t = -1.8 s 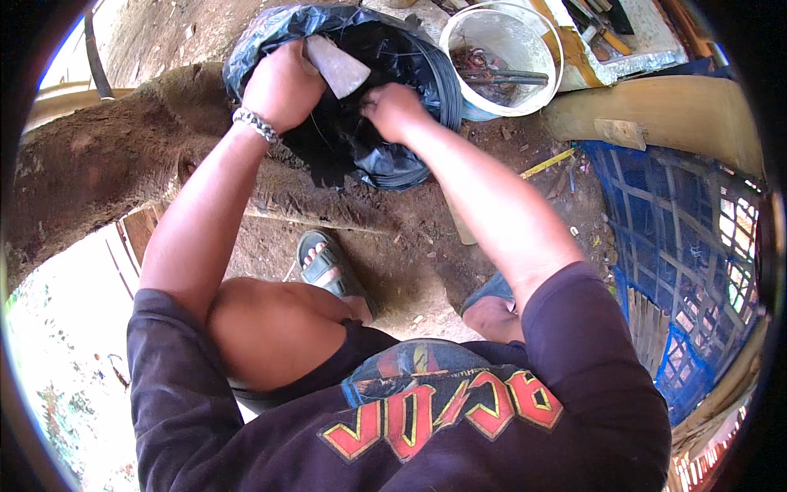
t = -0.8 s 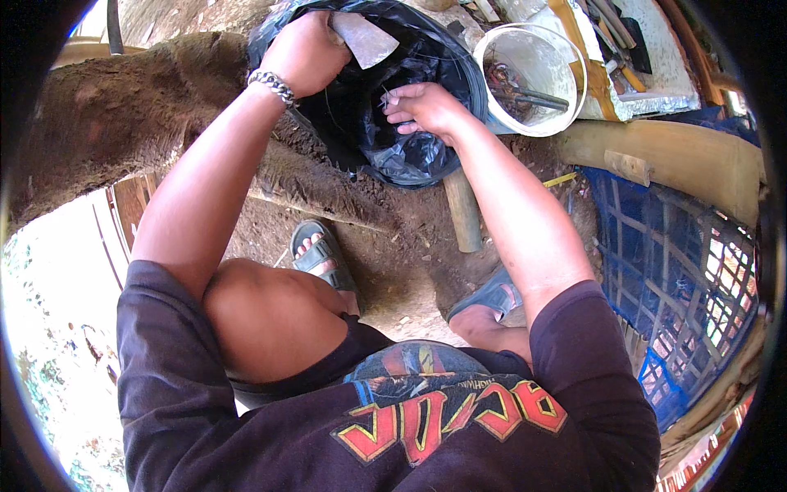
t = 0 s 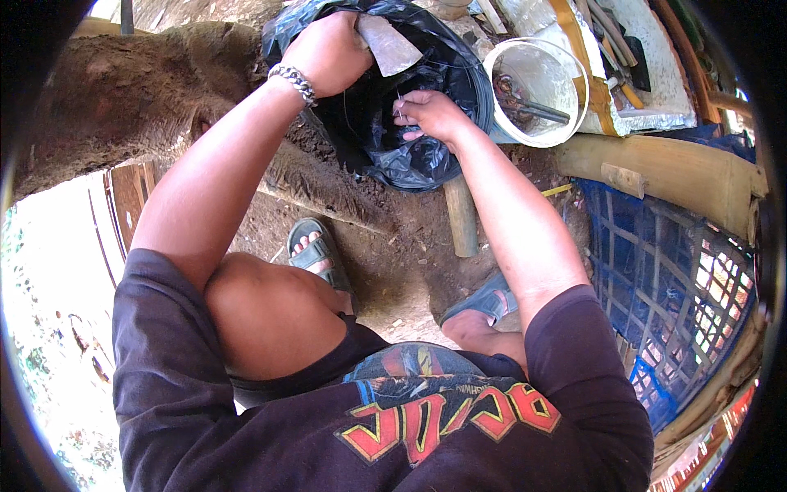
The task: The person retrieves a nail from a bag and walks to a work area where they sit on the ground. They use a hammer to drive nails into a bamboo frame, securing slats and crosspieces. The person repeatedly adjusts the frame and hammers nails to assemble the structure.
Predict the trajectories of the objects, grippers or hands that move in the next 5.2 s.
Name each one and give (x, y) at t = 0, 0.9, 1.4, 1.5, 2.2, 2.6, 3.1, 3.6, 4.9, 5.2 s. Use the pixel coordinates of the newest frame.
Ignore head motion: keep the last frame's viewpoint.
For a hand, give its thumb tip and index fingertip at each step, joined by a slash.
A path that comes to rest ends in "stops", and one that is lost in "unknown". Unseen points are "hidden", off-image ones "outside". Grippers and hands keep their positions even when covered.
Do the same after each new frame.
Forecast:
hatchet with wooden handle: (386, 46) (389, 48) (383, 84) (368, 76) hidden outside outside (140, 463) hidden hidden
black plastic bag: (381, 101) (382, 101) (370, 75) (370, 75) (370, 75) (370, 75) (370, 75) (370, 75) hidden hidden
bunch of nails: (400, 108) (401, 111) (422, 137) (449, 151) hidden hidden hidden (63, 400) hidden hidden
left hand: (368, 46)/(356, 30) (367, 47)/(357, 31) (373, 91)/(373, 49) (366, 77)/(353, 26) unknown
right hand: (393, 105)/(391, 109) (403, 88)/(387, 103) (413, 118)/(402, 115) (446, 126)/(428, 120) unknown

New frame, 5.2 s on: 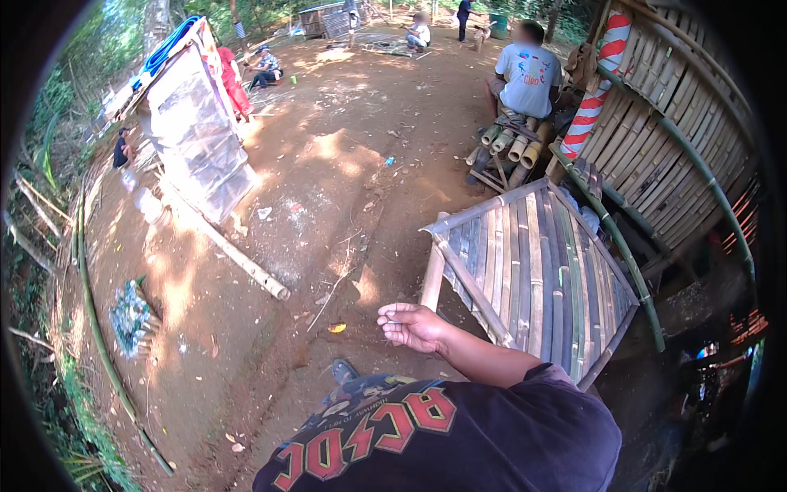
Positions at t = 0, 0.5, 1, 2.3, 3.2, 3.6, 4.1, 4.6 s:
hatchet with wooden handle: hidden (218, 213) hidden hidden hidden (306, 50) (303, 48) (301, 46)
bunch of nails: (393, 325) (371, 204) (350, 116) hidden (361, 44) (354, 39) (348, 34) (344, 37)
left hand: (317, 438)/(307, 435) (217, 202)/(212, 196) (277, 240)/(272, 245) (291, 107)/(289, 110) (317, 80)/(315, 83) (307, 47)/(304, 48) (316, 59)/(314, 61) (301, 45)/(299, 46)
right hand: (389, 312)/(381, 311) (374, 198)/(367, 198) (351, 114)/(348, 115) (365, 79)/(364, 79) (360, 44)/(359, 44) (362, 51)/(361, 52) (347, 34)/(347, 35) (342, 38)/(342, 38)

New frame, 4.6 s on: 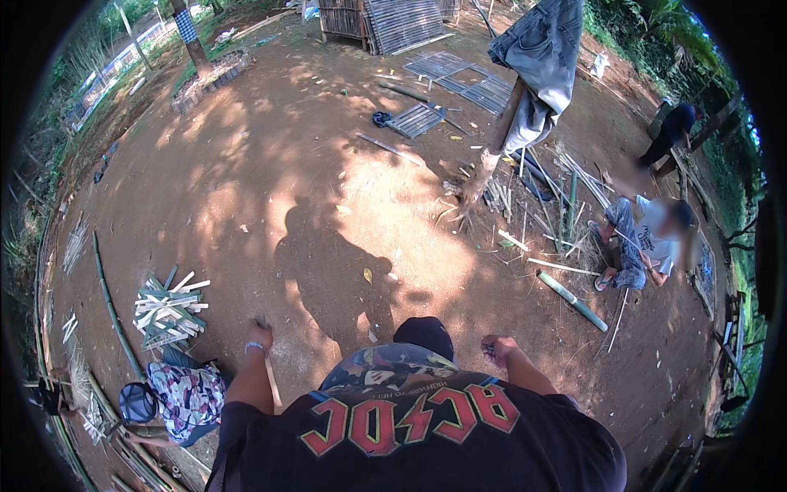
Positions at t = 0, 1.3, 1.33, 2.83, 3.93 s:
hatchet with wooden handle: (264, 344) (330, 72) (335, 71) (404, 110) (414, 114)
bunch of nails: (491, 351) (425, 76) (426, 73) (396, 111) (396, 111)
left hand: (263, 333)/(254, 329) (336, 70)/(333, 73) (341, 69)/(337, 72) (407, 108)/(406, 110) (414, 108)/(413, 109)
right hand: (479, 339)/(477, 341) (424, 75)/(421, 77) (425, 72)/(422, 74) (407, 106)/(407, 107) (416, 117)/(417, 118)

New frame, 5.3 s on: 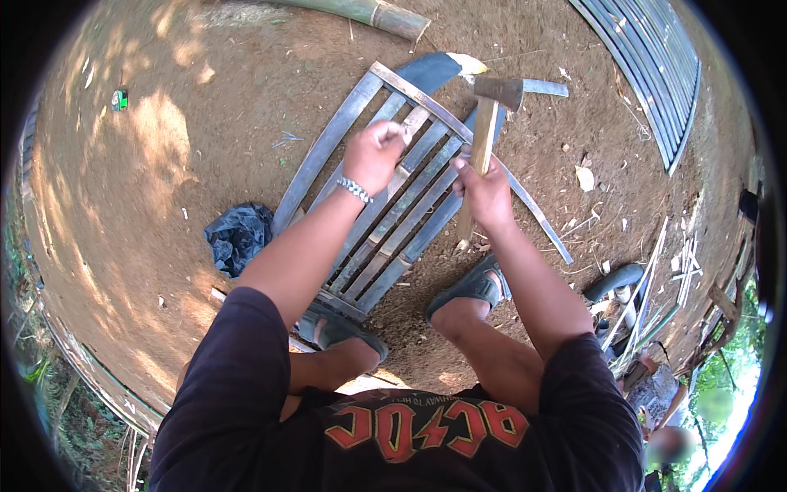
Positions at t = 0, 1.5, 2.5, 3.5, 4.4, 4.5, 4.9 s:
hatchet with wooden handle: (484, 133) (495, 102) (430, 123) (430, 102) (431, 98) (437, 97) (441, 99)
single nail: (403, 129) (392, 75) stops
left hand: (403, 138)/(401, 136) (387, 76)/(388, 71) (390, 80)/(392, 73) (393, 80)/(394, 74) (392, 83)/(392, 73) (390, 87)/(385, 64) (388, 108)/(381, 68)
right hand: (453, 160)/(459, 153) (469, 112)/(474, 108) (421, 164)/(435, 136) (424, 144)/(438, 112) (430, 148)/(441, 119) (432, 152)/(443, 122) (435, 153)/(450, 120)

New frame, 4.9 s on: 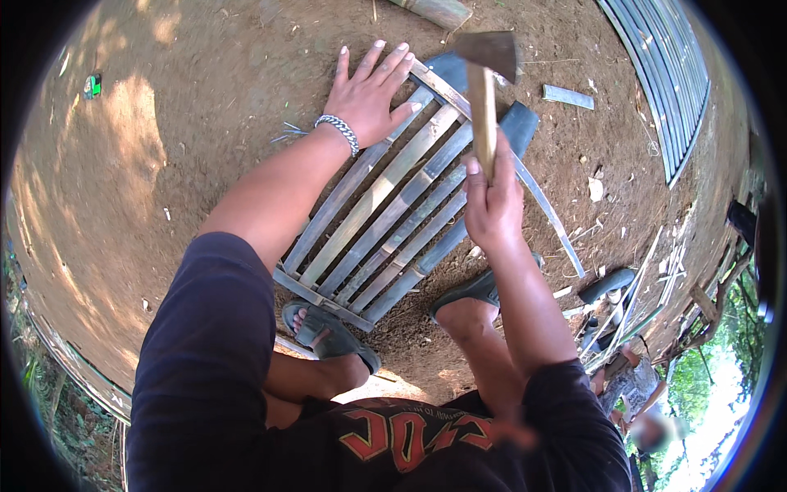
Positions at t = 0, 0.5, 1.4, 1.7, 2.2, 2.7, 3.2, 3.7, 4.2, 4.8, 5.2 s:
hatchet with wooden handle: (483, 105) (565, 123) (461, 111) (556, 150) (459, 112) (473, 111) (449, 100) (550, 114) (524, 113) (547, 132) (545, 135)
single nail: hidden hidden hidden hidden hidden hidden hidden hidden (278, 130) (285, 127) (416, 107)
right hand: (470, 164)/(489, 129) (478, 160)/(508, 124) (464, 158)/(480, 130) (471, 156)/(482, 140) (459, 158)/(472, 153) (464, 165)/(480, 155) (460, 145)/(478, 134) (509, 149)/(520, 137) (491, 149)/(497, 139) (512, 160)/(516, 160) (508, 160)/(511, 162)

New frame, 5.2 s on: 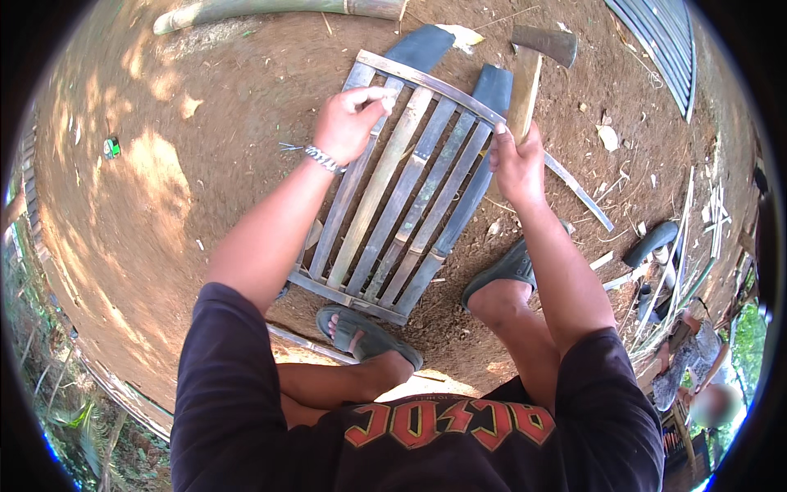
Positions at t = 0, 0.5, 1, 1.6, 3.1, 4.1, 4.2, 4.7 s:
hatchet with wooden handle: (525, 89) (511, 100) (492, 109) (479, 111) (470, 101) (469, 96) (480, 93) (530, 91)
single nail: (391, 98) (407, 71) (410, 70) stops
left hand: (387, 106)/(391, 95) (403, 71)/(398, 65) (405, 72)/(402, 66) (406, 79)/(404, 71) (413, 80)/(412, 76) (409, 83)/(409, 76) (396, 79)/(391, 62) unknown
right hand: (496, 124)/(502, 126) (482, 142)/(490, 137) (468, 152)/(479, 144) (471, 164)/(481, 143) (470, 157)/(482, 121) (473, 155)/(483, 118) (478, 152)/(490, 113) (472, 151)/(494, 113)

